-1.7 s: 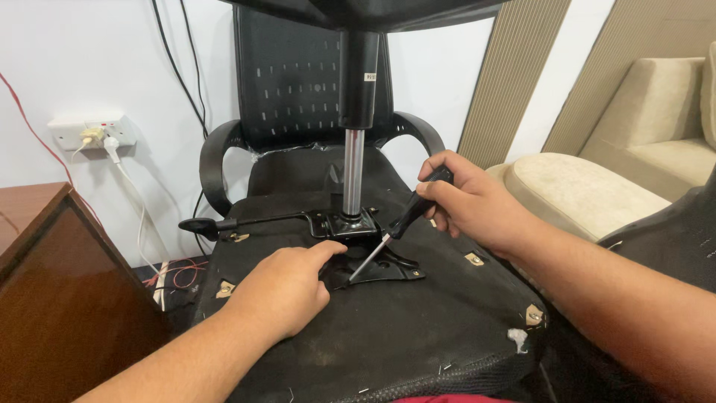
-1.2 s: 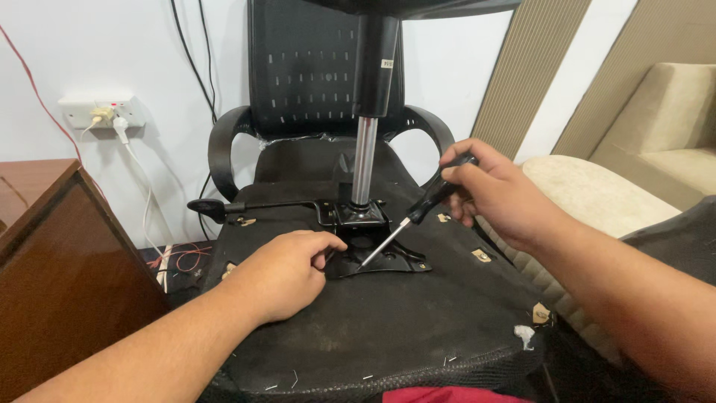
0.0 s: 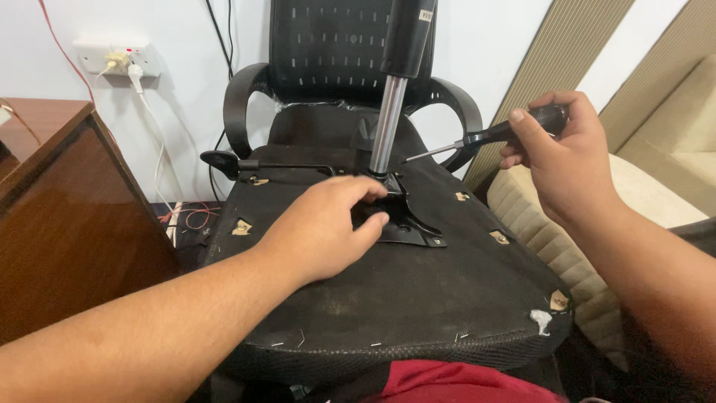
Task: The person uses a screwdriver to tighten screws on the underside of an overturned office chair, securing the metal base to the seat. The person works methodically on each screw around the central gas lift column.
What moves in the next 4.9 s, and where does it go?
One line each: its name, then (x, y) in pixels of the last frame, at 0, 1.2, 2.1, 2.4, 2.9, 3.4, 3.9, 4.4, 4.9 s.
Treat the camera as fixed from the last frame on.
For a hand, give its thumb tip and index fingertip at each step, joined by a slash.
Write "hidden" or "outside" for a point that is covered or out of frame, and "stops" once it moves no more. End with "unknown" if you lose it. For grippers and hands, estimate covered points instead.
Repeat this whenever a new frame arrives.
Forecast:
black-handled screwdriver: (488, 135) (301, 156) (291, 155) (291, 158) (296, 152) (290, 156) (298, 148) (302, 150) (305, 151)
left hand: (385, 219)/(383, 193) (305, 142)/(280, 101) (288, 147)/(274, 95) (276, 132)/(270, 115) (287, 87)/(280, 73) (293, 82)/(286, 100) (302, 103)/(297, 92) (294, 78)/(297, 82) (319, 88)/(306, 102)
right hand: (519, 115)/(535, 106) (343, 229)/(341, 191) (322, 209)/(319, 196) stops

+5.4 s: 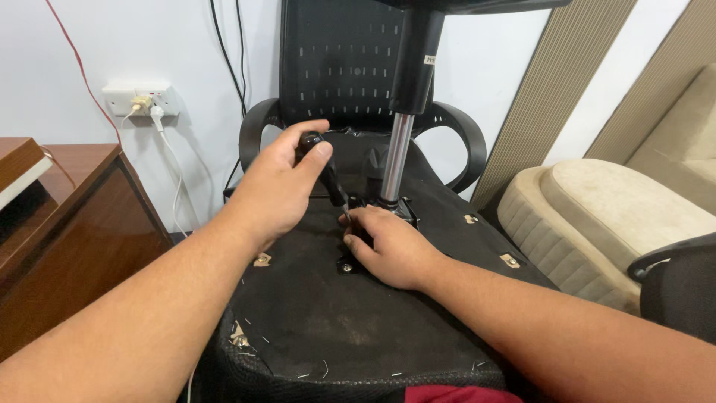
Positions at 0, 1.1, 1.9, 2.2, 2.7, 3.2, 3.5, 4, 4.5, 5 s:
black-handled screwdriver: (330, 182) (320, 190) (320, 192) (325, 182) (327, 185) (315, 190) (324, 181) (319, 191) (314, 191) (324, 184)
left hand: (331, 145)/(334, 126) (321, 135)/(321, 122) (329, 123)/(325, 136) (301, 130)/(320, 135) (305, 115)/(312, 115) (298, 123)/(307, 133) (286, 113)/(313, 114) (315, 117)/(319, 137) (310, 132)/(295, 165) (303, 124)/(319, 125)

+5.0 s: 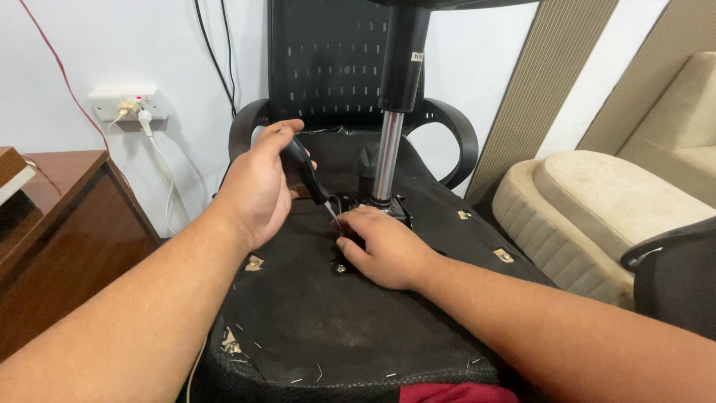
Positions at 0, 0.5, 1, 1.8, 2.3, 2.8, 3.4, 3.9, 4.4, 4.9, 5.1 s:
black-handled screwdriver: (312, 185) (303, 193) (306, 188) (304, 189) (300, 193) (307, 188) (316, 182) (309, 186) stops
left hand: (288, 125)/(304, 125) (300, 121)/(297, 137) (307, 133)/(295, 138) (301, 119)/(294, 124) (292, 134)/(288, 133) (304, 148)/(297, 159) (294, 124)/(312, 123) (285, 121)/(287, 117) (328, 133)/(313, 124) (318, 138)/(295, 151) (315, 126)/(309, 127)

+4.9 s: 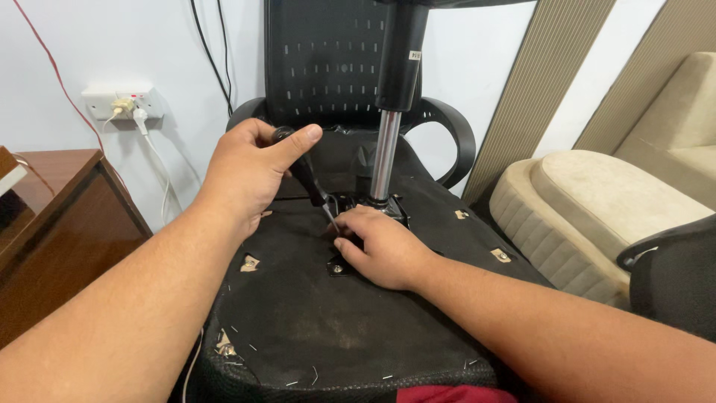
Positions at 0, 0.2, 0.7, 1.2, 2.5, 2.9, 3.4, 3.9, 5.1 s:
black-handled screwdriver: (310, 185) (306, 188) (308, 185) (313, 180) (310, 192) (305, 191) (325, 179) (305, 183) (300, 188)
left hand: (312, 135)/(288, 148) (309, 122)/(303, 124) (312, 136)/(282, 141) (306, 125)/(317, 112) (316, 121)/(317, 113) (308, 156)/(277, 167) (334, 130)/(338, 102) (281, 113)/(293, 129) (300, 120)/(298, 119)

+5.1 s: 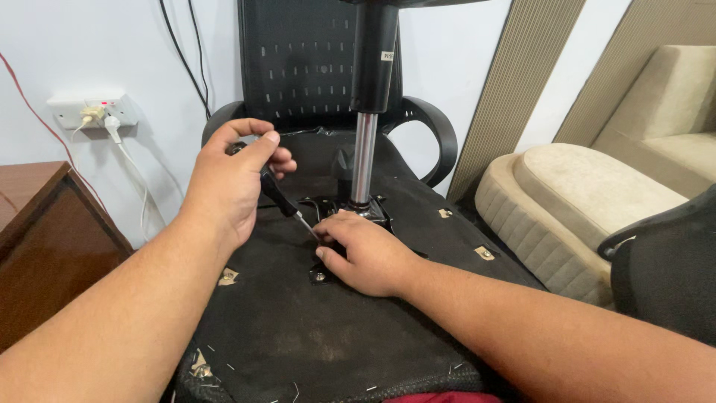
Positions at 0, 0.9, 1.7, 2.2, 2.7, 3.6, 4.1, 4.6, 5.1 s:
black-handled screwdriver: (279, 197) (290, 190) (287, 189) (286, 194) (296, 191) (290, 196) (288, 196) (288, 194) (285, 200)
left hand: (275, 128)/(273, 127) (269, 123)/(274, 107) (255, 132)/(277, 120) (288, 114)/(281, 114) (290, 132)/(283, 97) (299, 146)/(290, 117) (298, 150)/(289, 123) (285, 139)/(280, 115) (288, 144)/(272, 129)

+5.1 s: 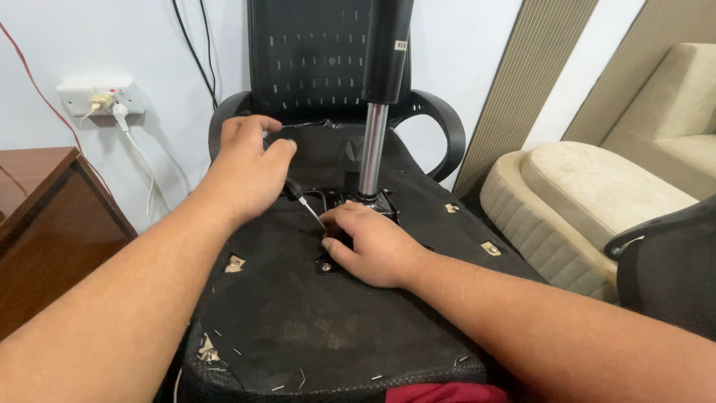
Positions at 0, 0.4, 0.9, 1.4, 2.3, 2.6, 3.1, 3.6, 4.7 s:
black-handled screwdriver: (291, 189) (283, 188) (276, 193) (277, 199) (302, 194) (288, 197) (307, 181) (293, 180) (292, 188)
left hand: (295, 132)/(280, 117) (276, 144)/(247, 151) (270, 152)/(231, 165) (270, 158)/(234, 181) (309, 143)/(324, 130) (280, 167)/(287, 147) (298, 155)/(302, 152) (299, 152)/(321, 123) (281, 148)/(294, 153)

